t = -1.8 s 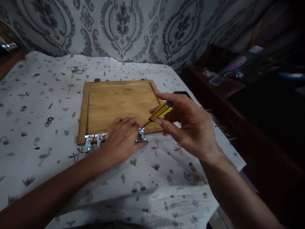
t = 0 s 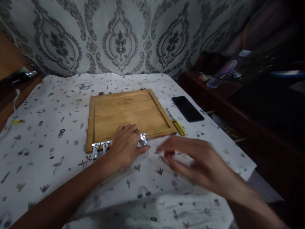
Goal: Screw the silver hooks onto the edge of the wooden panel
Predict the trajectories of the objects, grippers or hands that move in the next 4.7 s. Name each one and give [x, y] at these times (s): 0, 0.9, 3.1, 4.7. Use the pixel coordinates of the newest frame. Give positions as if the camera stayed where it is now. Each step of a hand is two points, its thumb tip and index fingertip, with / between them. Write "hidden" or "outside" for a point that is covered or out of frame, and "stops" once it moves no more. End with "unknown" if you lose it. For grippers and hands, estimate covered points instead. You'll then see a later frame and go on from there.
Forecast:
left hand: [148, 147]/[139, 142] [148, 145]/[140, 140] [81, 93]/[77, 89] unknown

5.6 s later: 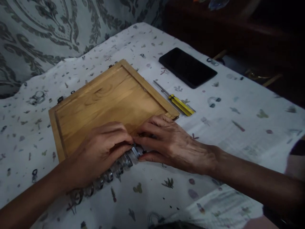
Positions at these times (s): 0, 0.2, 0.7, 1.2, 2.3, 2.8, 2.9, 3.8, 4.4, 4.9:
left hand: [131, 142]/[132, 147] [132, 142]/[132, 148] [133, 142]/[131, 148] [134, 144]/[132, 149] [127, 146]/[133, 148] [140, 165]/[127, 144] [140, 162]/[128, 145] [143, 156]/[128, 149] [140, 154]/[128, 152] [141, 154]/[126, 153]
right hand: [137, 159]/[133, 140] [137, 158]/[134, 141] [137, 158]/[134, 143] [138, 159]/[136, 143] [137, 163]/[130, 142] [137, 163]/[132, 142] [137, 163]/[131, 142] [136, 163]/[130, 142] [162, 125]/[148, 111] [182, 113]/[170, 97]

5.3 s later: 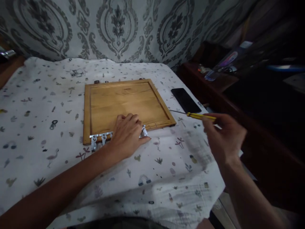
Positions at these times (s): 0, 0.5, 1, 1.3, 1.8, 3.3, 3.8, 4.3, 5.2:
yellow and black screwdriver: [196, 116] [179, 117] [160, 114] [160, 114] [158, 113] [155, 109] [158, 109] [153, 106] [160, 107]
right hand: [200, 117]/[200, 116] [196, 112]/[189, 110] [168, 107]/[166, 107] [166, 107]/[163, 107] [156, 111]/[159, 108] [155, 100]/[160, 100] [166, 102]/[161, 95] [157, 99]/[149, 93] [159, 108]/[155, 104]

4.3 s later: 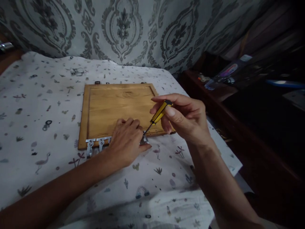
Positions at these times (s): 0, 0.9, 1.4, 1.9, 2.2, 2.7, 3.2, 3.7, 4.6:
yellow and black screwdriver: [159, 114] [165, 115] [164, 116] [166, 115] [168, 117] [167, 116] [167, 117] [171, 114] [167, 117]
right hand: [164, 107]/[155, 99] [164, 116]/[159, 111] [165, 119]/[158, 110] [168, 117]/[162, 108] [165, 120]/[167, 117] [168, 115]/[167, 114] [169, 117]/[168, 114] [175, 108]/[177, 111] [171, 116]/[167, 113]

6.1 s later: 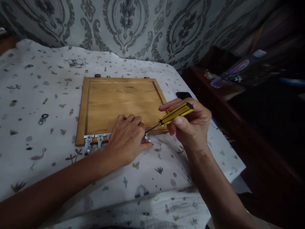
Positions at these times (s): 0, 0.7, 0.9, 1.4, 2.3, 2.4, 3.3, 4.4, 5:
yellow and black screwdriver: [172, 115] [174, 116] [175, 113] [174, 119] [163, 117] [162, 117] [173, 113] [178, 111] [174, 114]
right hand: [173, 116]/[171, 113] [167, 122]/[172, 113] [164, 125]/[168, 112] [194, 150]/[170, 113] [186, 127]/[160, 105] [185, 126]/[161, 105] [173, 117]/[172, 109] [181, 110]/[176, 105] [173, 117]/[170, 109]

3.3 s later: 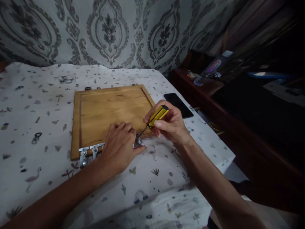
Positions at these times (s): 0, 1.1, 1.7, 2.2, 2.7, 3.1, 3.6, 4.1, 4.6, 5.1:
yellow and black screwdriver: [155, 118] [159, 115] [156, 119] [151, 116] [146, 114] [152, 117] [157, 116] [155, 120] [150, 120] [150, 120]
right hand: [154, 122]/[154, 114] [160, 115]/[158, 110] [154, 122]/[152, 114] [147, 118]/[154, 114] [142, 115]/[148, 114] [151, 119]/[147, 112] [157, 114]/[151, 109] [148, 123]/[152, 120] [149, 123]/[145, 119] [149, 125]/[144, 120]

